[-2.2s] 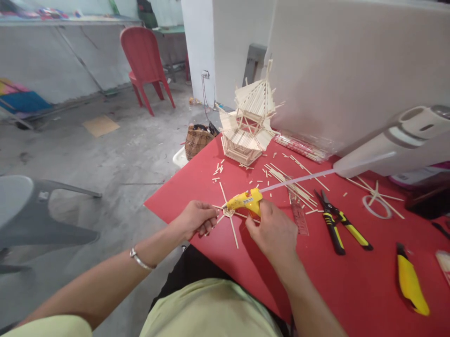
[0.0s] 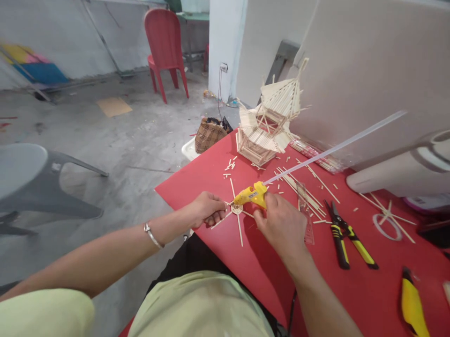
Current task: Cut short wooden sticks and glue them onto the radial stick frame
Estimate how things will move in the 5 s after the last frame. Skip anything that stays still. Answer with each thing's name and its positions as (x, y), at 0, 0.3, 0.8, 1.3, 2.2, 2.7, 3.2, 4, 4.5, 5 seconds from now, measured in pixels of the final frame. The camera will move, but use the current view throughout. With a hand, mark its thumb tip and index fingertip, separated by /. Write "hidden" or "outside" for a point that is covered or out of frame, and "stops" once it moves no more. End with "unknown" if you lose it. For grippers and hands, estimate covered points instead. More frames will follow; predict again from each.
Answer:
yellow hot glue gun: (253, 195) (253, 194) (252, 195) (253, 199) (254, 195) (285, 213) (298, 219) (302, 220) stops
right hand: (264, 206)/(266, 204) (264, 206)/(266, 205) (264, 206)/(266, 205) (267, 210)/(268, 208) (264, 207)/(267, 203) (272, 223)/(282, 223) (299, 234)/(313, 227) (245, 229)/(240, 226) stops

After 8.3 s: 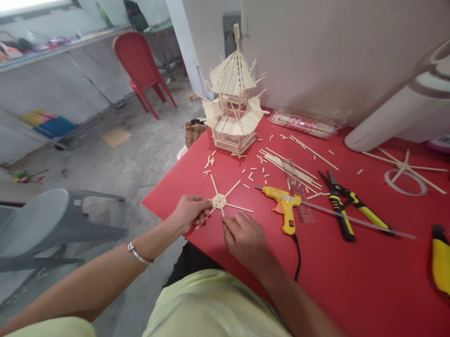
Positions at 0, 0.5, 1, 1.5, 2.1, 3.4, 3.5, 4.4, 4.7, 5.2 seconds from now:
left hand: (215, 202)/(208, 211) (216, 202)/(209, 211) (214, 202)/(208, 211) (214, 202)/(209, 211) (214, 202)/(209, 211) (216, 203)/(209, 211) (217, 203)/(210, 211) (212, 211)/(212, 211) stops

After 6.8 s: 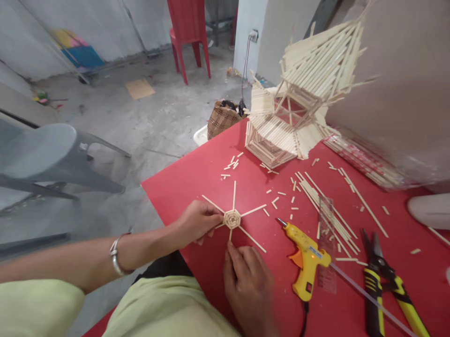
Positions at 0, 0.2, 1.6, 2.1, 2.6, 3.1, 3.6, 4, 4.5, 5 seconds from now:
left hand: (223, 218)/(224, 226) (224, 218)/(219, 228) (227, 218)/(221, 225) (224, 218)/(221, 225) (223, 217)/(219, 223) (216, 213)/(218, 216) (214, 235)/(214, 236) (234, 264)/(231, 269) (246, 272)/(244, 284) (206, 213)/(212, 212)
right hand: (232, 256)/(227, 245) (233, 258)/(226, 243) (232, 259)/(222, 246) (233, 259)/(222, 246) (232, 260)/(223, 246) (232, 260)/(223, 245) (232, 260)/(223, 249) (237, 272)/(233, 268) (263, 266)/(253, 278) (303, 272)/(318, 264)

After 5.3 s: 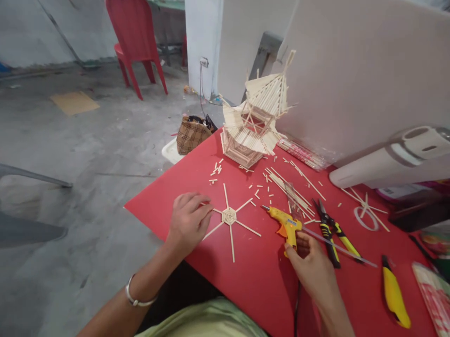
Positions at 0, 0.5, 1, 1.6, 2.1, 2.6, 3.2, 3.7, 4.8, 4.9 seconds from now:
yellow hot glue gun: (288, 224) (306, 227) (300, 219) (291, 220) (304, 234) (299, 241) (305, 244) stops
left hand: (211, 211)/(215, 211) (209, 212)/(216, 212) (203, 208)/(210, 210) (213, 236)/(211, 234) (204, 225)/(205, 224) (203, 212)/(205, 213) (198, 213)/(200, 214) (225, 227)/(218, 236) (220, 218)/(218, 223) (219, 217)/(218, 222)
right hand: (288, 242)/(295, 234) (293, 237)/(300, 234) (286, 236)/(293, 230) (274, 236)/(290, 235) (303, 253)/(303, 253) (302, 255)/(307, 245) (259, 195)/(259, 199) (227, 226)/(224, 229) (239, 238)/(234, 230) (241, 240)/(235, 234)

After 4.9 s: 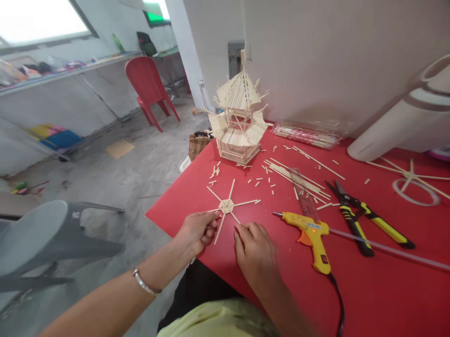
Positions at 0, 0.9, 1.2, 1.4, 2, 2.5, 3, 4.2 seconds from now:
yellow hot glue gun: (312, 232) (312, 232) (312, 232) (312, 232) (312, 232) (312, 232) (310, 230) (249, 200)
right hand: (240, 232)/(236, 228) (247, 234)/(240, 225) (247, 234)/(240, 225) (247, 234)/(240, 225) (247, 233)/(241, 225) (279, 234)/(279, 223) (315, 249)/(321, 238) (253, 214)/(262, 204)

